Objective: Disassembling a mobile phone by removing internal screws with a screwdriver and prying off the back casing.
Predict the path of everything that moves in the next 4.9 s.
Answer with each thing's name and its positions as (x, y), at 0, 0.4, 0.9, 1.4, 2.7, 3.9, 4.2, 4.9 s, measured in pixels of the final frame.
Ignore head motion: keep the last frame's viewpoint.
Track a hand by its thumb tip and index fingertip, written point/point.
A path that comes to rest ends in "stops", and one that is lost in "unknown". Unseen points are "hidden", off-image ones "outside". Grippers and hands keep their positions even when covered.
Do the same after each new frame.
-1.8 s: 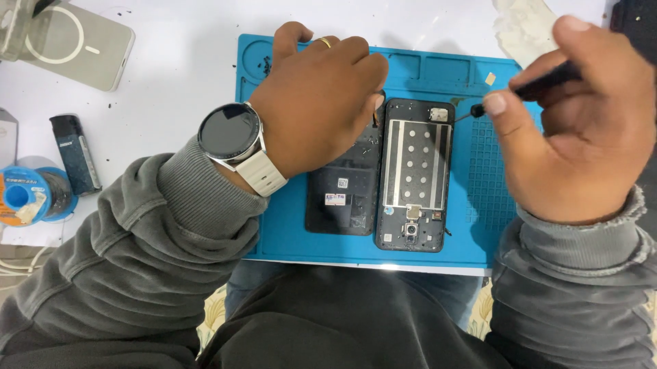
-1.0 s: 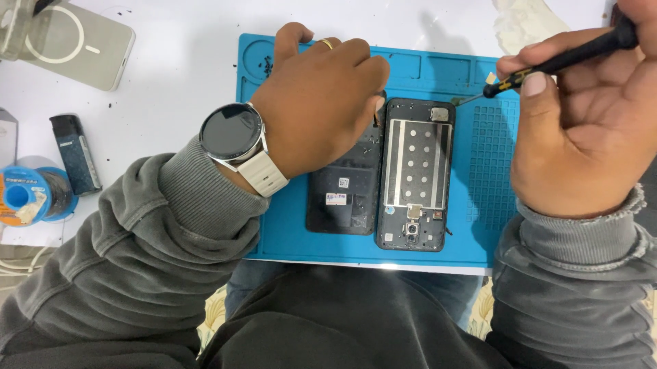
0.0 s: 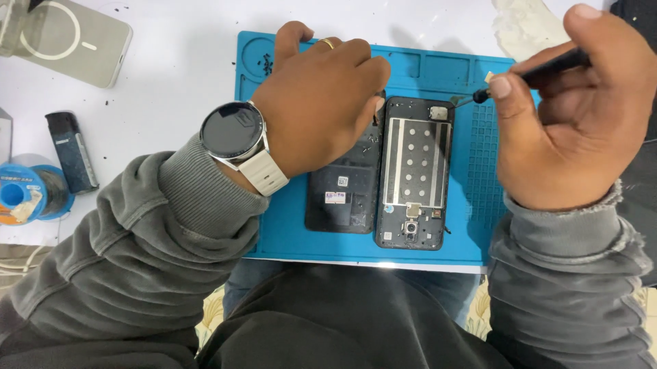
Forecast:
black precision screwdriver: (534, 75) (534, 71) (534, 74) (548, 61) (458, 85) (466, 99) (469, 101) (473, 105)
right hand: (502, 76)/(577, 28) (513, 71)/(594, 5) (493, 80)/(592, 13) (541, 70)/outside (459, 105)/(469, 29) (458, 107)/(463, 46) (457, 114)/(463, 53) (459, 118)/(459, 64)

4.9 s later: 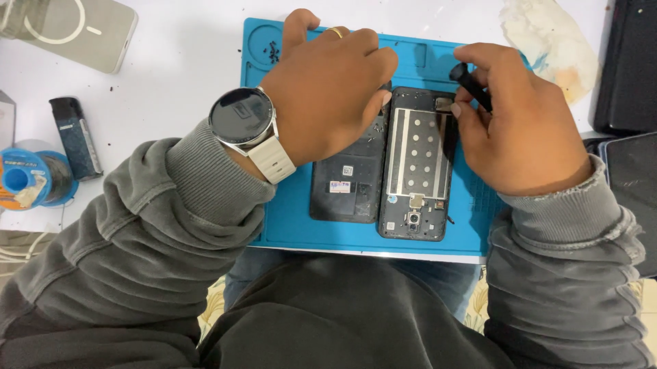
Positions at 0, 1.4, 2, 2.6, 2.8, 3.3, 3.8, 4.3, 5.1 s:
black precision screwdriver: (478, 93) (472, 91) (457, 91) (482, 96) (472, 93) (460, 94) (483, 95) (480, 91) (478, 89)
left hand: (382, 92)/(374, 83) (383, 94)/(375, 81) (383, 94)/(373, 83) (384, 93)/(373, 81) (383, 92)/(374, 82) (383, 92)/(373, 81) (384, 96)/(378, 77) (393, 115)/(380, 80) (394, 113)/(390, 85)
right hand: (464, 107)/(466, 52) (468, 97)/(477, 95) (464, 106)/(476, 94) (464, 96)/(482, 102) (466, 98)/(484, 98) (470, 108)/(483, 102) (470, 112)/(475, 99) (461, 101)/(485, 105) (457, 106)/(469, 102)

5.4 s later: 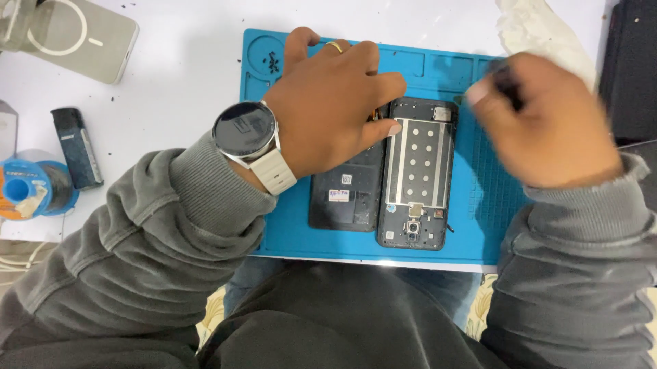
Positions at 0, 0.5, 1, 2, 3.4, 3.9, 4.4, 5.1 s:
black precision screwdriver: (508, 87) (566, 80) (556, 85) (540, 93) (464, 102) (483, 104) (471, 127) (533, 76)
left hand: (392, 123)/(386, 99) (393, 126)/(385, 100) (393, 126)/(385, 99) (391, 125)/(386, 96) (394, 120)/(389, 94) (404, 114)/(389, 91) (414, 92)/(401, 117) (374, 78)/(369, 77)
right hand: (476, 91)/(495, 94) (531, 65)/(516, 93) (512, 71)/(509, 85) (501, 97)/(595, 24) (464, 115)/(478, 27) (467, 97)/(495, 12) (424, 102)/(498, 26) (495, 50)/(489, 79)

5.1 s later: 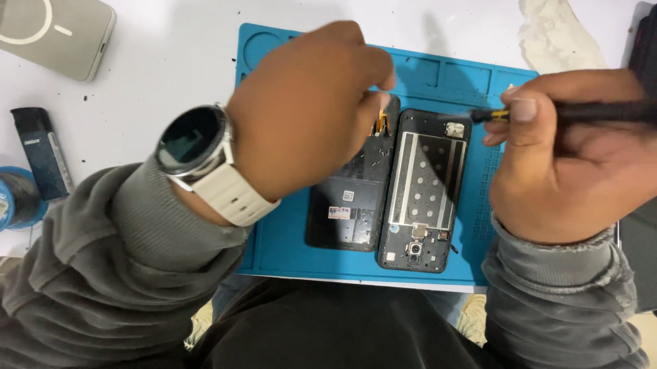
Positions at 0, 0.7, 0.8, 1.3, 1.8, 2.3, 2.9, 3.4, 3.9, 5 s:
black precision screwdriver: (565, 113) (538, 114) (528, 115) (534, 110) (523, 105) (524, 108) (521, 104) (523, 107) (521, 106) (520, 117)
left hand: (383, 94)/(377, 92) (385, 115)/(363, 135) (382, 112)/(354, 140) (387, 114)/(364, 136) (381, 111)/(353, 138) (396, 114)/(360, 137) (396, 115)/(376, 137) (399, 110)/(369, 137) (401, 118)/(373, 137) (405, 117)/(382, 132)
right hand: (526, 82)/(511, 107) (495, 94)/(636, 39) (478, 105)/(594, 53) (491, 106)/(642, 46) (491, 104)/(574, 23) (474, 106)/(529, 49) (484, 126)/(573, 41) (485, 94)/(551, 41) (473, 100)/(545, 50) (469, 121)/(540, 60)

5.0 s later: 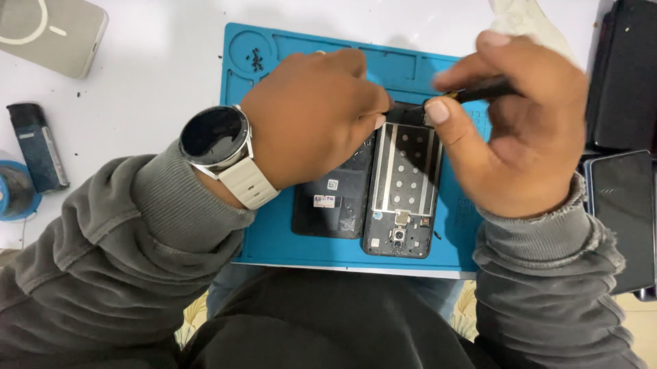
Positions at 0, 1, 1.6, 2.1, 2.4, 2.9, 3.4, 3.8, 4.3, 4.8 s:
black precision screwdriver: (472, 94) (493, 79) (471, 82) (471, 94) stops
black smartphone with exposed back: (404, 179) (404, 179) (404, 179) (409, 185) (456, 151) (384, 130) (351, 61) (363, 66) stops
left hand: (383, 107)/(363, 122) (380, 120)/(378, 120) (388, 157)/(392, 108) (385, 166)/(381, 113) (425, 130)/(431, 36) (411, 47)/(458, 108) (390, 6)/(347, 55) (401, 42)/(344, 16) (407, 56)/(342, 10) (396, 55)/outside
right hand: (437, 107)/(492, 45) (495, 94)/(488, 45) (419, 135)/(461, 95) (437, 133)/(453, 95) (507, 104)/(520, 61) (430, 81)/(444, 37) (636, 42)/(619, 27) (408, 180)/(396, 105) (407, 174)/(396, 125) (424, 145)/(409, 114)

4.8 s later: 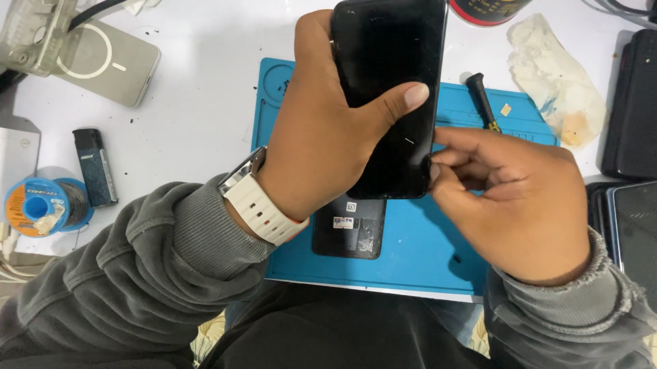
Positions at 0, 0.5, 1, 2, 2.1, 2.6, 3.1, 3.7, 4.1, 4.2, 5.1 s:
black smartphone with exposed back: (390, 94) (393, 94) (381, 96) (376, 120) (381, 123) (389, 123) (386, 117) (386, 118) (389, 118) (394, 123) (404, 127)
left hand: (420, 89)/(358, 34) (413, 81)/outside (396, 65)/outside (404, 77)/(407, 48) (410, 94)/(379, 40) (428, 102)/(391, 44) (428, 101)/(379, 32) (426, 102)/(377, 27) (430, 108)/(382, 26) (431, 109)/(387, 33) (444, 121)/(404, 45)
right hand: (445, 168)/(430, 138) (442, 173)/(429, 145) (418, 165)/(416, 149) (453, 137)/(441, 101) (428, 173)/(410, 110) (418, 188)/(422, 103) (411, 179)/(417, 113) (411, 178)/(411, 122) (414, 180)/(413, 131) (420, 170)/(414, 135) (431, 156)/(447, 105)

